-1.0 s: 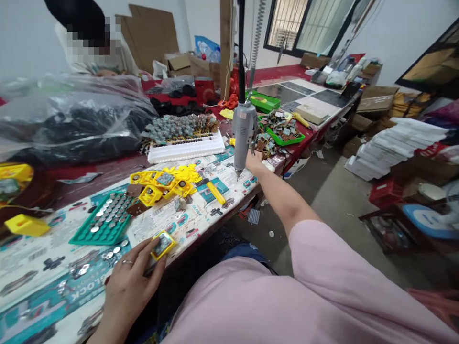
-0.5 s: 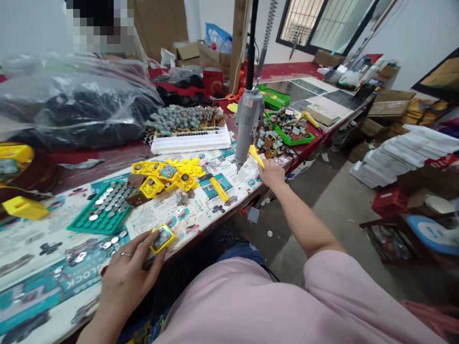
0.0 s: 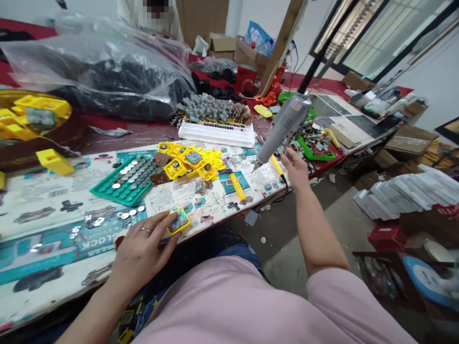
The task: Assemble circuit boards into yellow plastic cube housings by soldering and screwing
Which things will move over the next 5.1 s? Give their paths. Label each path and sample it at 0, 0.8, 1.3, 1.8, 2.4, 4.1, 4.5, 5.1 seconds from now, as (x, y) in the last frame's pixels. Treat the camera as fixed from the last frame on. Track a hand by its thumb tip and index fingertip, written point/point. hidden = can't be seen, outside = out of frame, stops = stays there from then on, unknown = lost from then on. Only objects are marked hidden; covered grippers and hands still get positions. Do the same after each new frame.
grey hanging electric screwdriver: (285, 127) (202, 136) (225, 117) (238, 131) (223, 140) (238, 135) (250, 137) (265, 140)
yellow cube housing: (179, 222) (166, 230) (166, 230) (166, 230) (173, 216) (167, 220) stops
green tray of button batteries: (128, 179) (128, 179) (128, 179) (128, 179) (128, 179) (128, 179) (128, 179) (136, 172)
left hand: (175, 231)/(177, 214) (203, 164)/(164, 64) (162, 172)/(213, 104) (164, 220)/(169, 177) (177, 223)/(165, 196) (181, 220)/(178, 206) (192, 197)/(190, 201) (150, 190)/(132, 161)
right hand: (280, 156)/(282, 147) (181, 181)/(204, 148) (171, 210)/(200, 156) (192, 176)/(179, 148) (140, 191)/(149, 152) (147, 171)/(158, 136) unknown

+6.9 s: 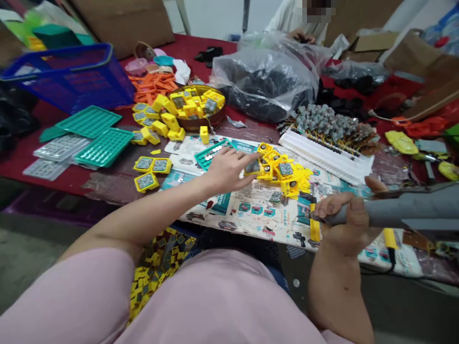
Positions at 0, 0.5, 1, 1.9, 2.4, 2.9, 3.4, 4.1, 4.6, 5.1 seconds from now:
grey hanging electric screwdriver: (398, 210) (388, 208) (379, 206) (381, 219) (380, 222) (360, 221) (352, 219) (344, 216) stops
yellow cube housing: (204, 135) (203, 135) (201, 136) (241, 178) (241, 185) (248, 209) stops
left hand: (255, 175)/(257, 158) (218, 134)/(210, 122) (206, 140)/(198, 129) (234, 187)/(248, 174) (241, 195)/(240, 172) (246, 221)/(252, 187) (240, 215)/(245, 189) (238, 216)/(239, 204) (239, 217)/(236, 208) (239, 217)/(236, 208)
right hand: (353, 197)/(367, 179) (341, 197)/(359, 181) (329, 197)/(346, 179) (330, 205)/(345, 182) (330, 208)/(343, 186) (331, 208)/(340, 189) (325, 206)/(332, 186) (322, 205)/(326, 189) stops

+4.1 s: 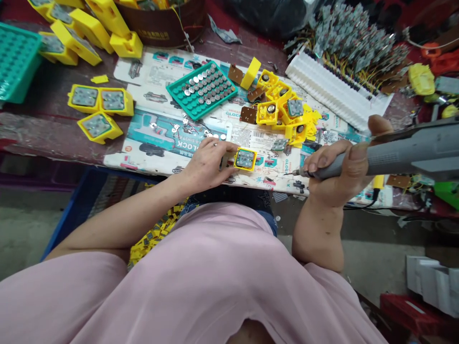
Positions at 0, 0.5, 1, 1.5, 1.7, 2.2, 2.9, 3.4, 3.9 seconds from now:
grey hanging electric screwdriver: (391, 155) (386, 155) (386, 155) (389, 152) (398, 151) (433, 142) (453, 134) outside outside
left hand: (235, 168)/(235, 154) (235, 169)/(232, 159) (235, 169)/(232, 159) (236, 169)/(235, 157) (239, 166)/(242, 156) (277, 166)/(270, 161) (292, 165)/(287, 168) (304, 166)/(286, 163) (281, 148)/(272, 152)
right hand: (364, 142)/(367, 122) (361, 142)/(363, 119) (359, 141)/(367, 120) (358, 142)/(374, 116) (368, 139)/(381, 118) (437, 119)/(422, 92) outside unknown

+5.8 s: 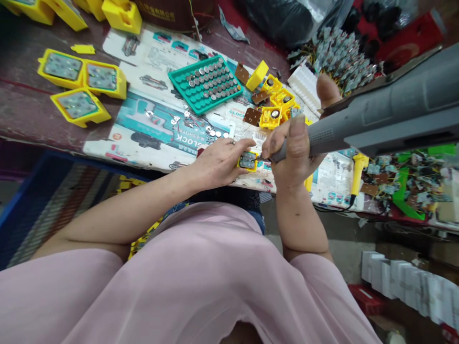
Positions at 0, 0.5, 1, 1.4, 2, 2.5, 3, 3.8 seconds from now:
grey hanging electric screwdriver: hidden (380, 110) (455, 143) (437, 153) (434, 179) stops
yellow cube housing: (248, 161) (248, 161) (252, 163) (248, 160) (243, 163) (240, 157) (243, 153) (236, 148)
brown circuit board with grey buttons: (248, 161) (248, 160) (251, 162) (246, 160) (249, 140) (235, 132) (213, 92) hidden
left hand: (245, 167)/(252, 148) (244, 167)/(251, 147) (260, 151)/(257, 153) (245, 166)/(250, 156) (253, 151)/(252, 131) (233, 110)/(253, 117) (208, 65)/(230, 72) (238, 156)/(235, 145)

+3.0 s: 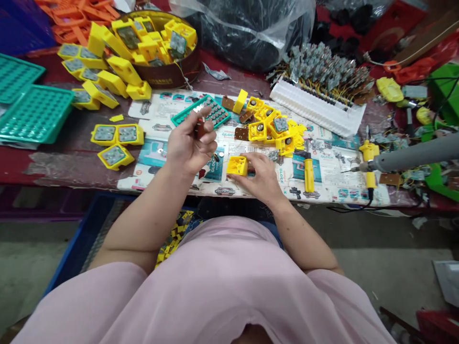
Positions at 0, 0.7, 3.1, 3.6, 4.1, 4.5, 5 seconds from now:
yellow cube housing: (237, 166) (230, 163) (228, 163) (228, 163) (228, 163) (228, 163) (244, 175)
brown circuit board with grey buttons: (199, 125) hidden (167, 49) outside (173, 81) (205, 152) (213, 169)
left hand: (192, 107)/(206, 108) (235, 169)/(232, 161) (181, 75)/(189, 78) outside (169, 93)/(167, 91) (203, 157)/(198, 156) (215, 171)/(208, 170)
right hand: (228, 176)/(238, 156) (232, 159)/(234, 169) (318, 204)/(320, 200) (279, 188)/(272, 188) (235, 177)/(240, 149) (247, 180)/(245, 155) (246, 183)/(242, 162)

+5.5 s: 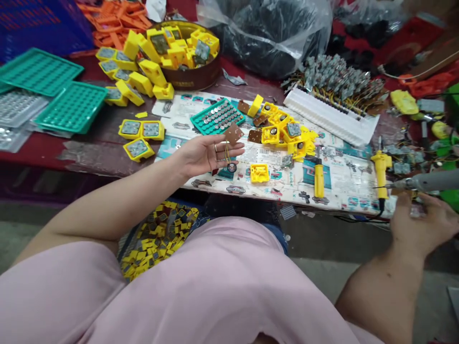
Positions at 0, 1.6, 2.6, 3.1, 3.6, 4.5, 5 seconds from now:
yellow soldering iron: (381, 172) (445, 181) (356, 117) (345, 121) (336, 138) (348, 154) outside
brown circuit board with grey buttons: (233, 135) (228, 153) (225, 139) (217, 150) (247, 156) stops
small round speaker with wires: (417, 207) hidden (331, 163) (326, 165) (314, 183) (321, 200) (374, 234)
left hand: (225, 138)/(239, 139) (239, 165)/(234, 143) (224, 151)/(225, 135) (217, 167)/(229, 144) (313, 192)/(316, 180) (287, 189)/(289, 190) (298, 164)/(298, 163)
right hand: (398, 192)/(409, 196) (355, 212)/(368, 210) (343, 151)/(342, 148) (337, 154)/(332, 150) (322, 178)/(328, 167) (329, 198)/(340, 184) (380, 236)/(411, 241)

